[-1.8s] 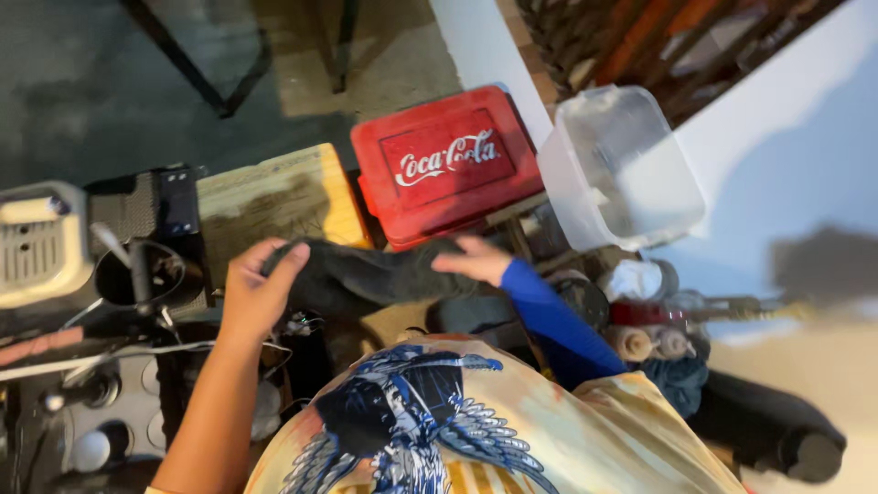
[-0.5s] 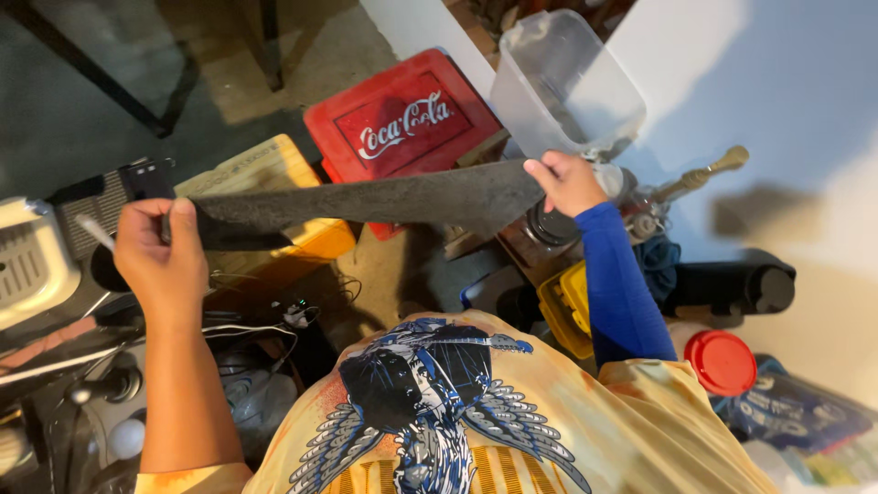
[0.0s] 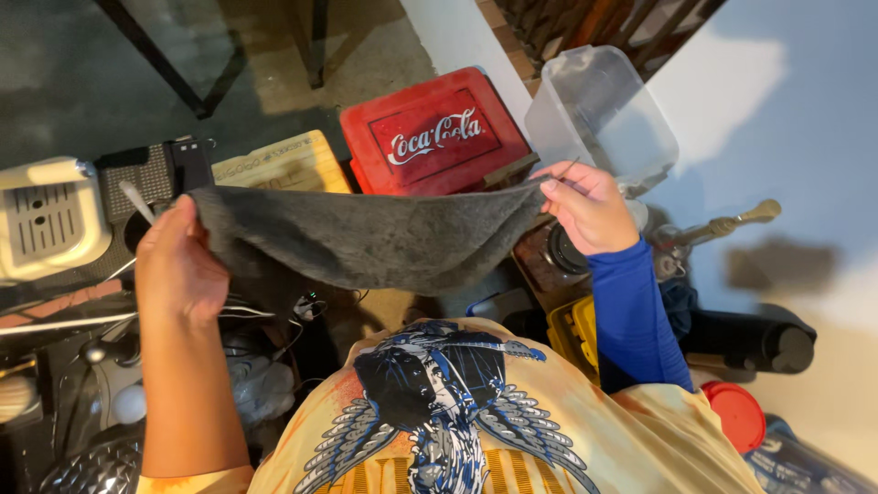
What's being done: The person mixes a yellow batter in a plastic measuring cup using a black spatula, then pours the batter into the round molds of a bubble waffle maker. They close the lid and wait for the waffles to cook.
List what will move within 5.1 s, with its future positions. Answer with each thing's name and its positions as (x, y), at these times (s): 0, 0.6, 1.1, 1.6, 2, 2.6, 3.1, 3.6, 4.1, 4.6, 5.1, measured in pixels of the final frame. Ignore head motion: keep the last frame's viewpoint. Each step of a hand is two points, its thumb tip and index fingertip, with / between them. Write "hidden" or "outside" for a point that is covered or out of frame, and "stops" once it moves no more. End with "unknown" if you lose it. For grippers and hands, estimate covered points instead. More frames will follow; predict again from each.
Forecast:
dark gray cloth: (370, 236) (414, 234) (418, 246) (382, 274) (378, 288) (373, 315) (271, 361) (116, 428) (106, 451) (140, 459) (105, 407)
black-handled knife: hidden hidden hidden hidden hidden hidden hidden hidden hidden outside (174, 281)
left hand: (185, 200)/(192, 205) (310, 221)/(316, 210) (347, 226)/(361, 221) (377, 248)/(373, 210) (372, 265)/(362, 231) (363, 286)/(361, 288) (255, 341)/(257, 339) (79, 414)/(83, 405) (82, 441)/(89, 433) (80, 440)/(85, 435) (42, 399)/(39, 398)
right hand: (549, 187)/(540, 178) (510, 196)/(500, 187) (495, 211)/(488, 199) (429, 233)/(428, 225) (389, 248)/(390, 246) (363, 268)/(367, 273) (225, 339)/(231, 334) outside outside outside (222, 301)/(222, 310)

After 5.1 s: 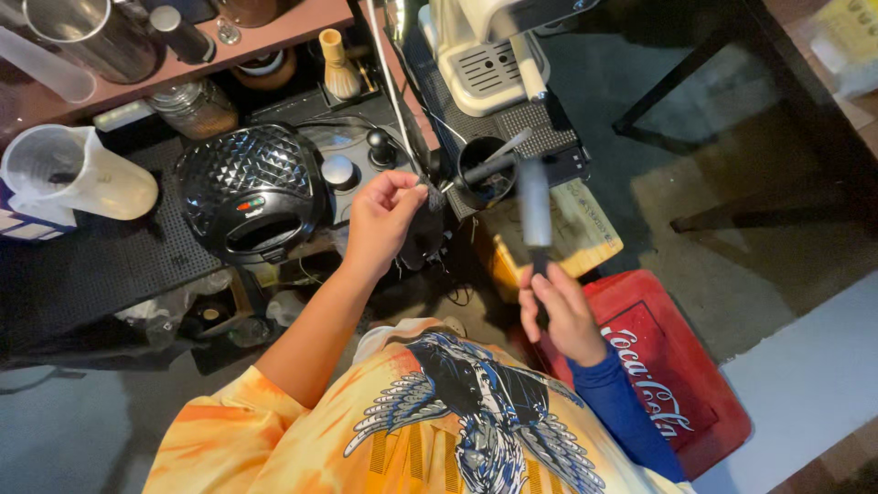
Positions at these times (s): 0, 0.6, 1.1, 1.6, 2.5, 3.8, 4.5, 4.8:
dark gray cloth: (424, 231) (431, 250) (440, 246) (442, 257) (464, 279) (437, 244) (506, 209) (515, 207)
black-handled knife: (538, 240) (479, 262) (474, 260) (474, 263) (496, 284) (484, 283) (581, 219) (565, 146)
left hand: (421, 190)/(418, 186) (428, 199)/(426, 194) (435, 209)/(436, 198) (438, 220)/(439, 212) (465, 244)/(467, 234) (454, 236)/(456, 234) (510, 179)/(512, 180) (520, 177)/(521, 178)
right hand: (536, 284)/(525, 284) (490, 291)/(494, 300) (483, 290)/(487, 302) (488, 285)/(489, 303) (510, 312)/(499, 323) (498, 296)/(487, 308) (558, 230)/(554, 243) (545, 151)/(544, 160)

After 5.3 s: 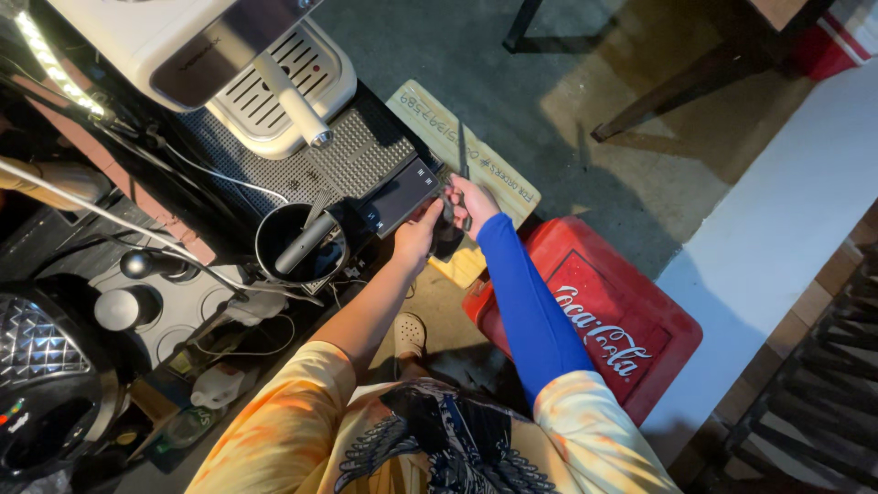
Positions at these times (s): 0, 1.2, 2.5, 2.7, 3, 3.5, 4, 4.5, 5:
dark gray cloth: (446, 233) (391, 359) (395, 315) (399, 315) (404, 317) (406, 318) (406, 301) (379, 284) (379, 284)
black-handled knife: (464, 167) (437, 316) (426, 279) (427, 273) (431, 269) (432, 266) (432, 263) (459, 290) (414, 355)
left hand: (441, 197)/(444, 195) (389, 346)/(397, 345) (389, 298)/(391, 299) (390, 294)/(394, 294) (391, 290)/(396, 293) (396, 291)/(402, 294) (404, 304)/(403, 300) (415, 368)/(406, 345) (365, 408)/(358, 378)
right hand: (451, 172)/(447, 186) (408, 339)/(407, 340) (399, 295)/(403, 294) (400, 289)/(401, 286) (402, 287)/(401, 284) (405, 284)/(405, 284) (408, 284)/(408, 284) (438, 308)/(441, 309) (425, 380)/(425, 364)

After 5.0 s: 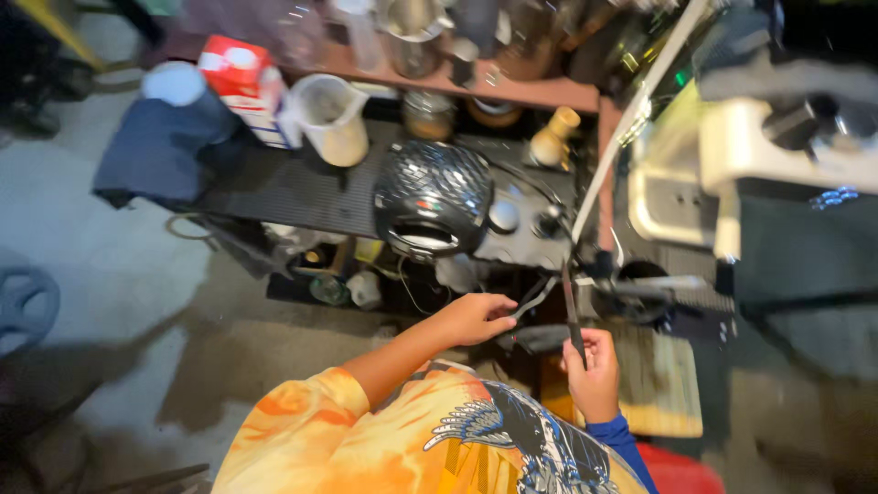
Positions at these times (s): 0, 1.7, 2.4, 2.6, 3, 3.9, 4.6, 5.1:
left hand: (513, 324)/(514, 305) (343, 227)/(394, 212) (314, 240)/(324, 228) (379, 238)/(348, 185) (420, 232)/(412, 178) (398, 179)/(382, 131) stops

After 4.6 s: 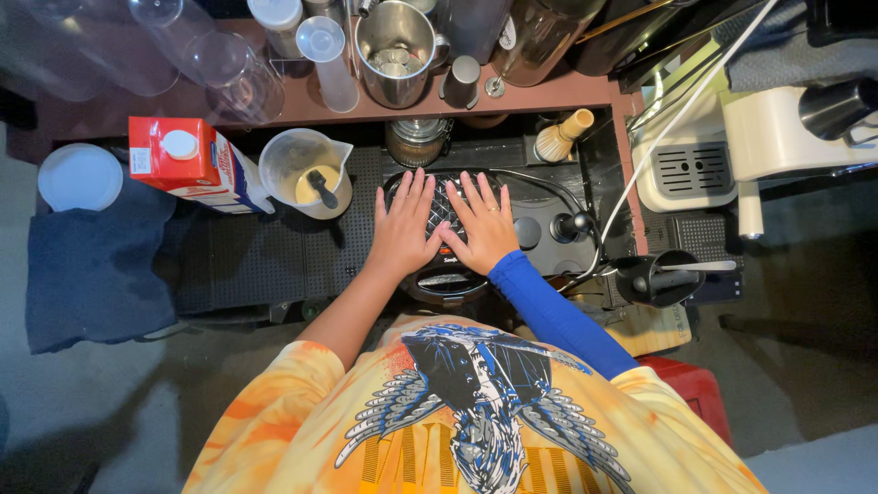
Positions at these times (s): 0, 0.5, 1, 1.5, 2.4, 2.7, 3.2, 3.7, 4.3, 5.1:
clear plastic measuring cup: (305, 173) (305, 173) (305, 173) (305, 173) (305, 173) (305, 173) (305, 173) (324, 177) (366, 206) (372, 222)
black spatula: (322, 189) (322, 189) (322, 189) (322, 189) (322, 189) (322, 189) (322, 189) (322, 189) (361, 222) (341, 250)
left hand: (445, 224)/(429, 178) (445, 223)/(428, 177) (444, 225)/(426, 179) (450, 228)/(430, 176) (450, 225)/(433, 175) (450, 226)/(434, 176) (440, 221)/(433, 193) (285, 214)/(258, 195) (308, 229)/(307, 222) (302, 238)/(300, 232)
right hand: (441, 231)/(449, 185) (440, 230)/(449, 185) (439, 232)/(447, 187) (436, 236)/(458, 178) (441, 234)/(460, 177) (441, 234)/(464, 175) (445, 231)/(458, 181) (456, 231)/(461, 186) (385, 246)/(363, 215) (383, 303)/(346, 283)

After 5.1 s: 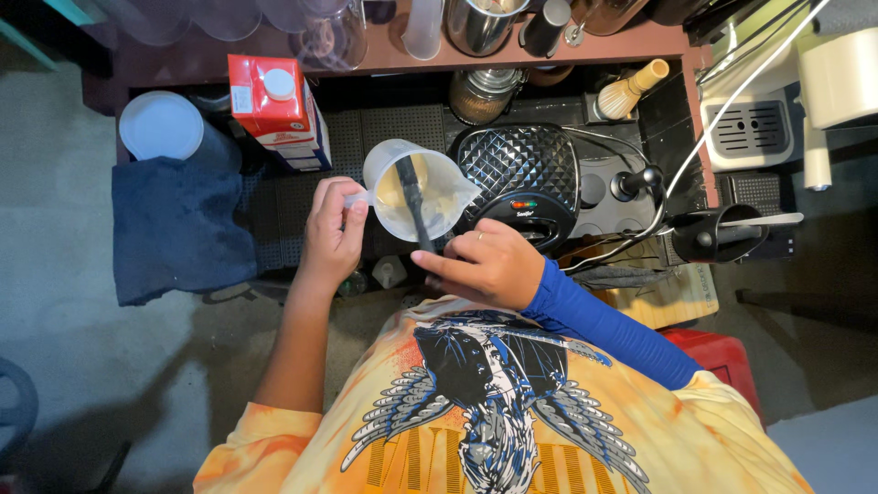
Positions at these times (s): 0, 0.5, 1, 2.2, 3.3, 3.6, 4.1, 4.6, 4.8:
clear plastic measuring cup: (416, 191) (413, 190) (420, 198) (386, 203) (296, 145) (329, 145) (341, 150) (370, 123) (403, 104)
black spatula: (417, 217) (429, 214) (415, 250) (415, 250) (283, 148) (319, 127) (337, 104) (415, 88) (460, 68)
black quilted-lid waffle maker: (517, 181) (517, 181) (536, 193) (522, 192) (463, 109) stops
left hand: (363, 201)/(360, 194) (362, 200)/(360, 193) (373, 204)/(367, 193) (329, 216)/(327, 210) (246, 157)/(243, 154) (288, 147)/(282, 138) (297, 149)/(293, 149) (329, 100)/(318, 94) (364, 81)/(352, 74)
right hand: (446, 276)/(417, 252) (459, 264)/(448, 232) (538, 273)/(550, 260) (540, 253)/(549, 236) (370, 212)/(353, 161) (362, 172)/(358, 152) (368, 152)/(362, 140) (439, 156)/(416, 127) (467, 148)/(447, 118)

